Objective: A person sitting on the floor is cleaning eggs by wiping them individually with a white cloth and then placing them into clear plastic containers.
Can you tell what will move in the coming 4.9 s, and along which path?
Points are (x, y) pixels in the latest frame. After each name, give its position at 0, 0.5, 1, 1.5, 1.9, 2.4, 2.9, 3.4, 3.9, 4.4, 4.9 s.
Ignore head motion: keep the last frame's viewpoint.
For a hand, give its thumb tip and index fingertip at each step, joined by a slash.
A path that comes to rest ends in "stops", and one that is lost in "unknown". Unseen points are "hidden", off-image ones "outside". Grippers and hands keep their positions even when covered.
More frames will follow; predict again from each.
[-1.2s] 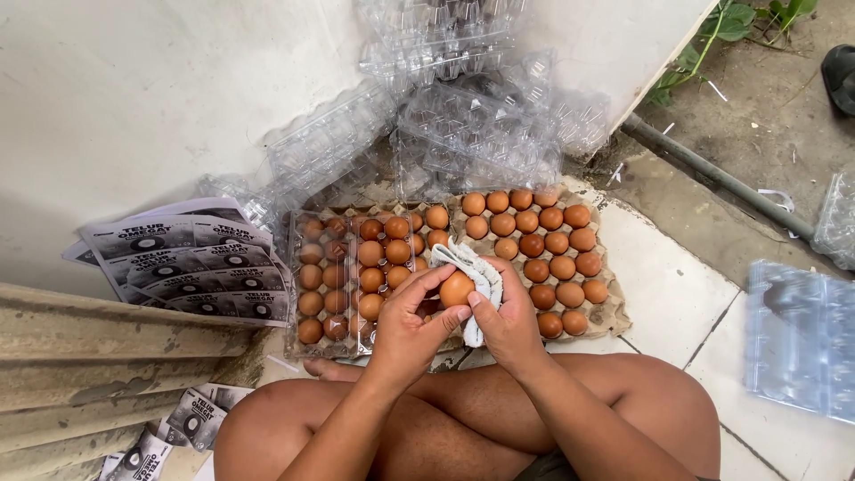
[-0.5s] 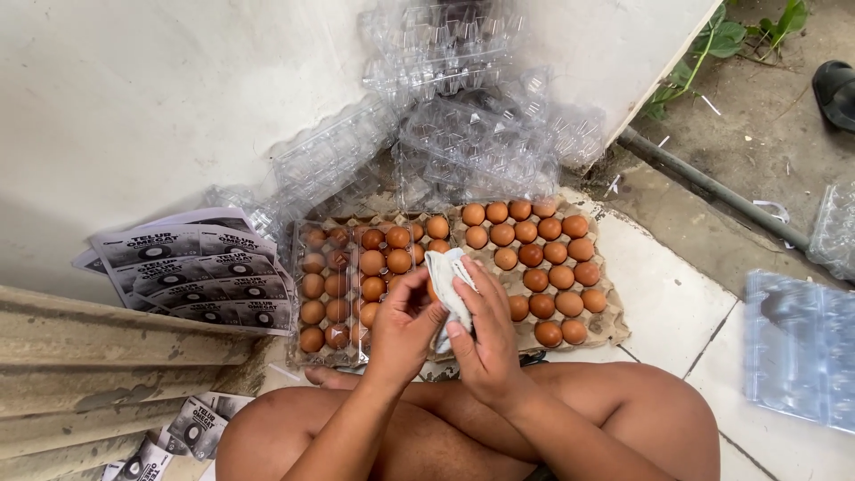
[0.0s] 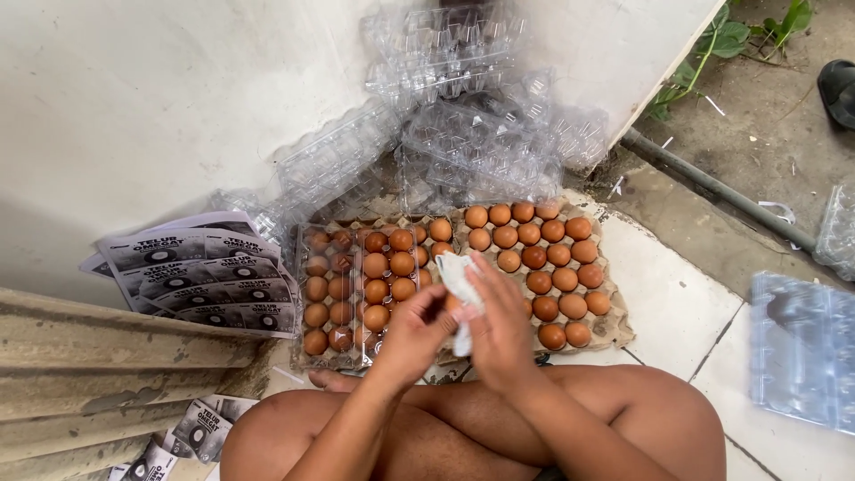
brown egg: (453, 302) (470, 314) (471, 317) (470, 315) (450, 292) (437, 290) (427, 279) (450, 289) (449, 293) (469, 308) (458, 299)
white cloth: (461, 287) (475, 284) (476, 283) (479, 279) (467, 292) (451, 291) (515, 256) (470, 288) (466, 285) (521, 257) (507, 263)
left hand: (465, 315)/(466, 287) (478, 324)/(472, 292) (479, 327)/(480, 299) (478, 337)/(477, 291) (453, 302)/(431, 267) (442, 291)/(439, 270) (405, 274)/(422, 251) (459, 308)/(453, 272) (458, 307)/(448, 277) (458, 309)/(466, 275) (463, 322)/(454, 270)
right hand: (471, 304)/(466, 268) (494, 281)/(478, 255) (492, 279)/(480, 258) (496, 276)/(488, 257) (474, 303)/(467, 272) (456, 315)/(453, 281) (544, 252)/(541, 239) (470, 318)/(475, 275) (464, 321)/(468, 274) (555, 246)/(544, 232) (541, 252)/(531, 236)

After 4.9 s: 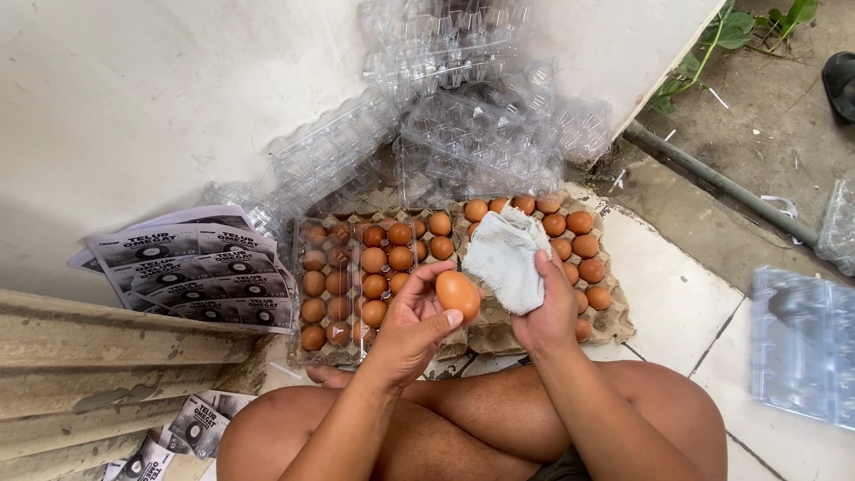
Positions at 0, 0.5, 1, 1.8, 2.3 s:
brown egg: (457, 295) (473, 300) (468, 302) (426, 290) (442, 305)
white cloth: (508, 258) (485, 280) (480, 279) (445, 283) (460, 298)
left hand: (463, 319)/(453, 265) (477, 320)/(477, 282) (462, 322)/(477, 282) (438, 294)/(432, 268) (451, 323)/(444, 283)
right hand: (542, 246)/(532, 230) (502, 274)/(489, 262) (494, 276)/(482, 258) (455, 339)/(449, 264) (460, 339)/(450, 278)

